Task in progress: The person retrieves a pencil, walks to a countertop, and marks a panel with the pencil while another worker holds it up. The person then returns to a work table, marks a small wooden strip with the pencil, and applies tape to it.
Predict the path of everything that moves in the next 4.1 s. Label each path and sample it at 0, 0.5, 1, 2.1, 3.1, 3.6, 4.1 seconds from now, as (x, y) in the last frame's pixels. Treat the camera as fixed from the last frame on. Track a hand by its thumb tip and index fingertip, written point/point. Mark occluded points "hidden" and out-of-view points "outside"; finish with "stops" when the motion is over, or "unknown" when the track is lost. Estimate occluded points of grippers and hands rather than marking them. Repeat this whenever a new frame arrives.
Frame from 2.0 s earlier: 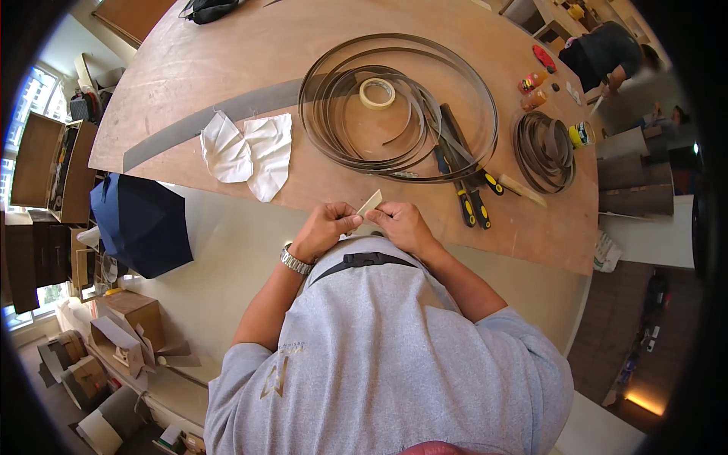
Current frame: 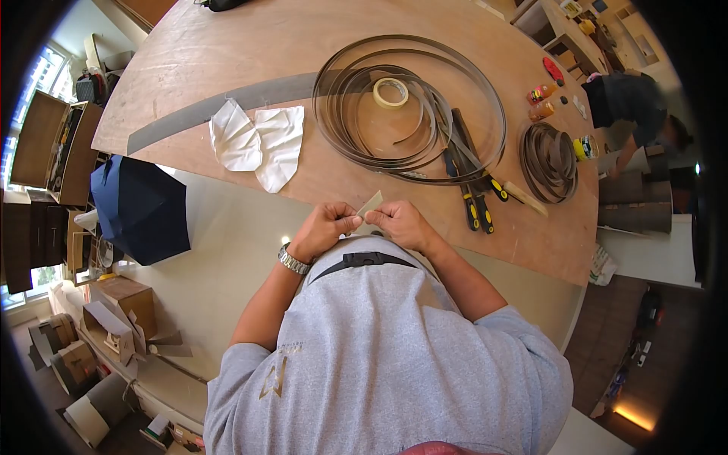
small wooden strip: (367, 207) (336, 197) (324, 213) (344, 220) stops
yellow pencil: hidden (375, 212) (377, 233) stops
left hand: (361, 220)/(357, 225) (335, 212)/(334, 216) (321, 225)/(315, 213) (341, 235)/(340, 229) (343, 241)/(342, 222) stops
right hand: (368, 216)/(370, 223) (372, 216)/(370, 224) (361, 220)/(360, 223) (357, 215)/(355, 221) stops

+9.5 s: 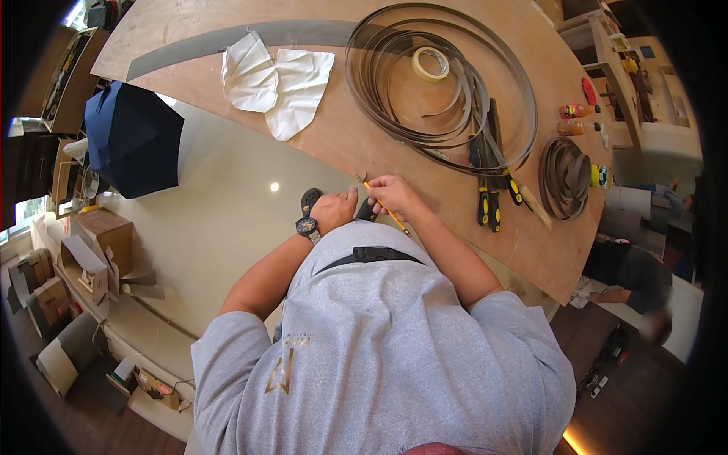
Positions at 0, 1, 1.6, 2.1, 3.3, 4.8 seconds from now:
small wooden strip: (361, 185) (360, 185) (361, 184) (363, 186) (361, 186) (335, 177)
left hand: (352, 208)/(352, 191) (351, 207)/(353, 191) (352, 207)/(354, 191) (353, 208)/(356, 192) (352, 206)/(354, 192) (326, 187)/(321, 195)
right hand: (369, 190)/(367, 189) (369, 192)/(368, 190) (370, 193)/(368, 189) (374, 194)/(368, 189) (372, 196)/(369, 189) (373, 208)/(374, 201)

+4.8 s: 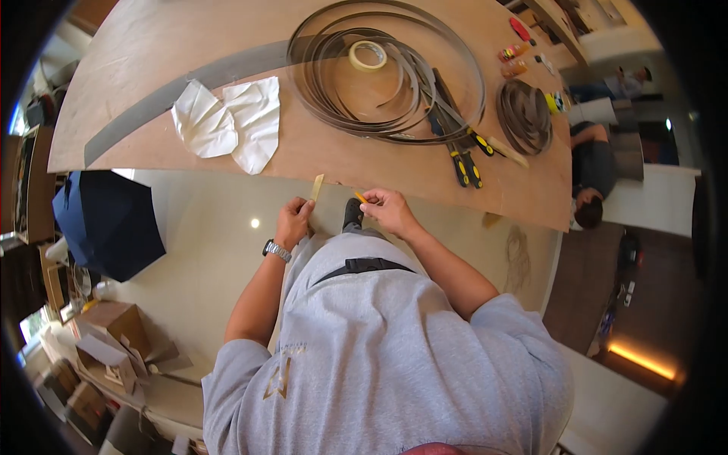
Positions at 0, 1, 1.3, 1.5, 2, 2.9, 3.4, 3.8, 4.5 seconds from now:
small wooden strip: (316, 190) (395, 257) (459, 309) (474, 319) (504, 340) (494, 411) (512, 386) (512, 387) (492, 386)
yellow pencil: (363, 199) (458, 332) hidden hidden hidden hidden hidden hidden (468, 401)
left hand: (311, 202)/(310, 212) (391, 263)/(386, 267) (455, 310)/(449, 313) (470, 320)/(465, 323) (503, 338)/(501, 338) (495, 409)/(493, 409) (509, 387)/(507, 387) (508, 388)/(506, 387) (486, 393)/(480, 391)
right hand: (362, 206)/(361, 199) (458, 334)/(454, 327) (464, 362)/(466, 354) (468, 376)/(468, 369) (486, 389)/(482, 387) (475, 427)/(471, 424) (507, 403)/(503, 400) (512, 394)/(508, 390) (487, 386)/(486, 386)

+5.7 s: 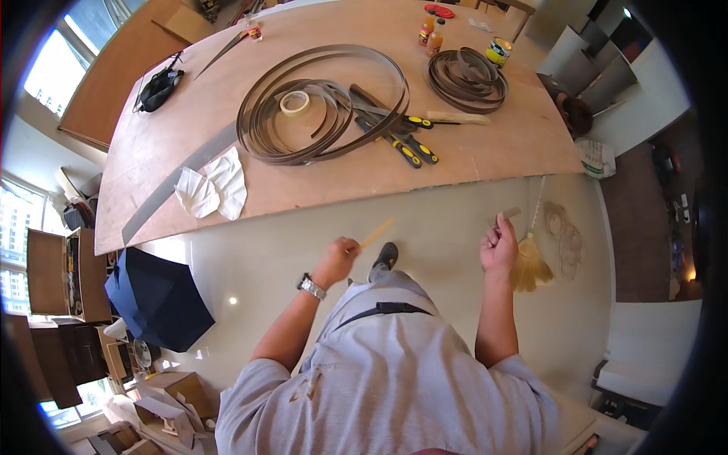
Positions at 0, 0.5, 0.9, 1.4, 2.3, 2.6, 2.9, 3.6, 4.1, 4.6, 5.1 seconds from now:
small wooden strip: (505, 216) (433, 153) (422, 153) (416, 167) (335, 116) (341, 115) (346, 115) (358, 114) (354, 102) (348, 89) (350, 84)
yellow pencil: (373, 235) (352, 153) (329, 146) stops
roll of masking tape: (295, 104) (295, 104) (295, 104) (298, 104) (317, 133) (316, 139) (319, 138) (340, 137) (333, 137) (336, 140) (337, 125)
left hand: (358, 250)/(357, 248) (333, 180)/(332, 179) (311, 122)/(311, 119) (299, 110)/(300, 108) (325, 140)/(323, 136) (329, 143)/(325, 143) (334, 142)/(330, 143) (334, 136)/(332, 124) (322, 132)/(328, 117) (324, 131)/(323, 115) (337, 130)/(333, 111)
right hand: (500, 215)/(501, 220) (427, 155)/(429, 158) (421, 155)/(424, 156) (416, 165)/(415, 163) (336, 131)/(338, 127) (338, 135)/(340, 133) (343, 134)/(346, 133) (362, 124)/(367, 125) (357, 131)/(350, 119) (342, 121)/(342, 119) (342, 110)/(344, 110)

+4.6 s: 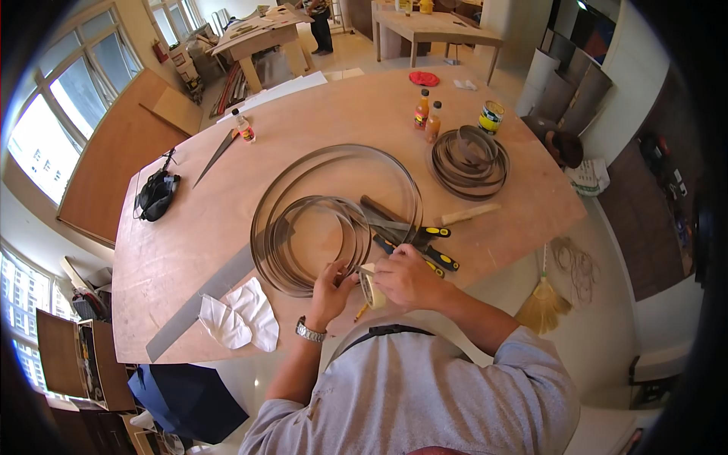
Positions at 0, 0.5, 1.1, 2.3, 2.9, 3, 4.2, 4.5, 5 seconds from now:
small wooden strip: (381, 248) (380, 238) (376, 252) (388, 240) (382, 259) (381, 260) (404, 283) (405, 282) (401, 287)
roll of masking tape: (371, 289) (368, 273) (374, 281) (366, 277) (364, 282) (363, 283) (355, 299) (359, 306) (367, 304)
left hand: (357, 282)/(352, 262) (372, 283)/(363, 260) (369, 278)/(371, 276) (359, 270)/(362, 263) (362, 272)/(359, 263) (362, 274)/(359, 264) (356, 297)/(361, 284) (362, 300)/(366, 294) (367, 305)/(372, 299)
right hand: (381, 285)/(381, 283) (377, 269)/(379, 269) (382, 268)/(383, 267) (388, 254)/(390, 244) (382, 262)/(386, 260) (382, 263)/(386, 262) (409, 287)/(406, 281) (405, 283)/(405, 276) (400, 290)/(399, 284)

